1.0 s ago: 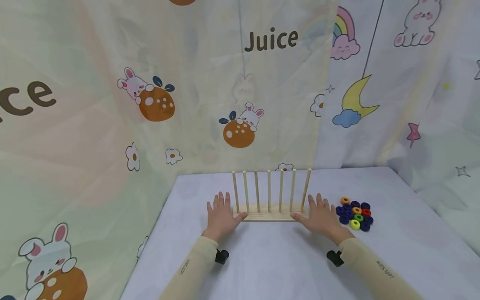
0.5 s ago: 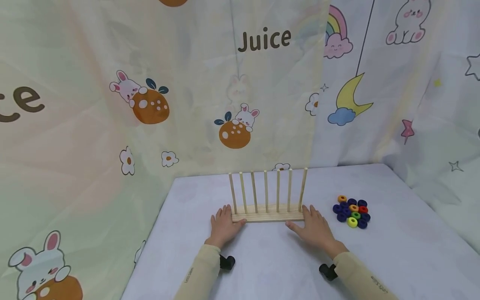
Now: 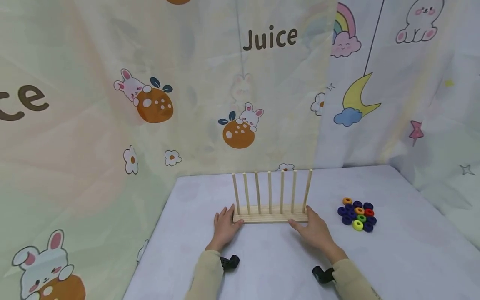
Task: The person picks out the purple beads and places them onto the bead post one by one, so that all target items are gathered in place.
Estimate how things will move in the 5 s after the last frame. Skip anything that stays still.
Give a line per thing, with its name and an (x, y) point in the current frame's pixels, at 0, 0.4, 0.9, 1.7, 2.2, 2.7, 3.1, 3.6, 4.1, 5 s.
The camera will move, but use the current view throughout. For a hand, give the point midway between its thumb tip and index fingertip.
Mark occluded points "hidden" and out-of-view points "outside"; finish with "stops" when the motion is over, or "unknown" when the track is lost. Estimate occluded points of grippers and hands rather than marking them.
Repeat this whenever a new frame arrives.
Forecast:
purple bead: (347, 220) (347, 220) (347, 220) (347, 220) (348, 218) (339, 219) (333, 220) (319, 219) (307, 219) (291, 222)
right hand: (302, 214) (304, 215) (314, 215) (347, 214) (350, 217) (343, 219) (336, 220) (321, 219) (309, 220) (292, 225)

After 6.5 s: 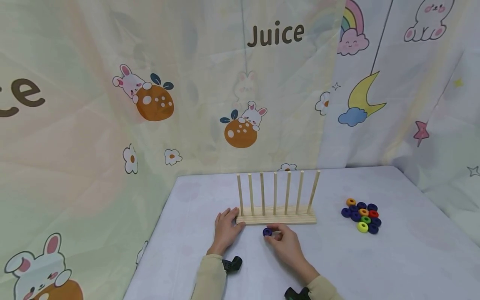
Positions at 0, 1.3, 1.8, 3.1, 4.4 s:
purple bead: (268, 232) (257, 227) (257, 218) (253, 192) (242, 172)
right hand: (268, 234) (257, 229) (257, 220) (253, 194) (242, 171)

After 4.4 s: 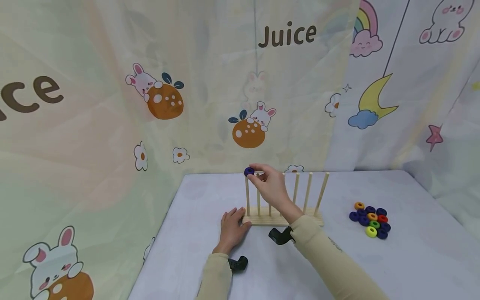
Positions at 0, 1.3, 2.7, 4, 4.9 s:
purple bead: (249, 172) (247, 176) (249, 214) stops
right hand: (250, 172) (247, 177) (258, 183) (278, 214) (295, 226)

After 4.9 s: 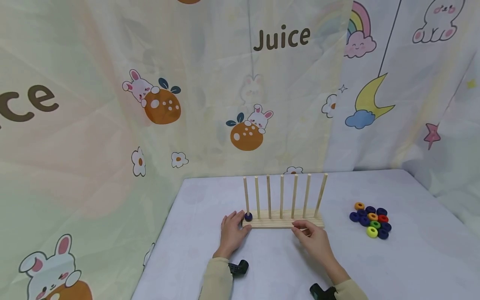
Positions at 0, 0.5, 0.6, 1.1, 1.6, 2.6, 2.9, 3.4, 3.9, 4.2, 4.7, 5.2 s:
right hand: (295, 228) (308, 228) (310, 227) (325, 222) (336, 222) (358, 219) (365, 220) (375, 222) (390, 227) (393, 230) stops

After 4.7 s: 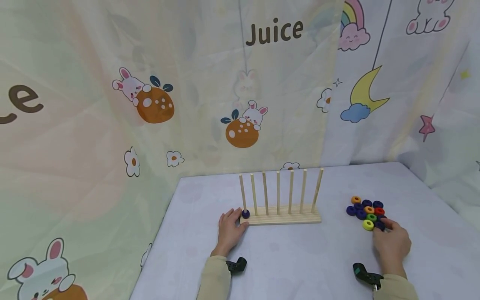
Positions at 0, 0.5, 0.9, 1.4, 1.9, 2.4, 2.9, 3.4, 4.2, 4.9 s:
purple bead: (379, 226) (380, 225) (381, 223) (369, 218) (351, 217) (335, 218) (327, 219) (319, 220) (306, 225) (297, 228)
right hand: (386, 227) (386, 226) (387, 223) (374, 219) (355, 216) (337, 219) (329, 220) (320, 222) (307, 227) (299, 231)

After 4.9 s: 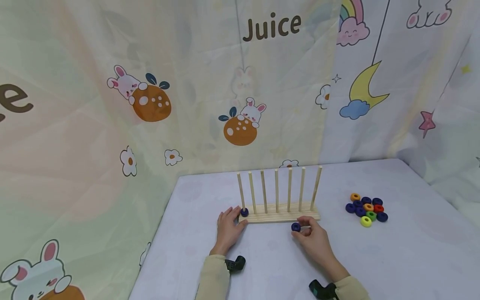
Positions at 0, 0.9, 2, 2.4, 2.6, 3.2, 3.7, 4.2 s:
purple bead: (295, 227) (289, 230) (283, 231) (276, 230) (274, 228) (266, 217) (260, 206) (257, 201)
right hand: (298, 229) (290, 233) (283, 233) (277, 233) (274, 231) (266, 219) (260, 209) (257, 203)

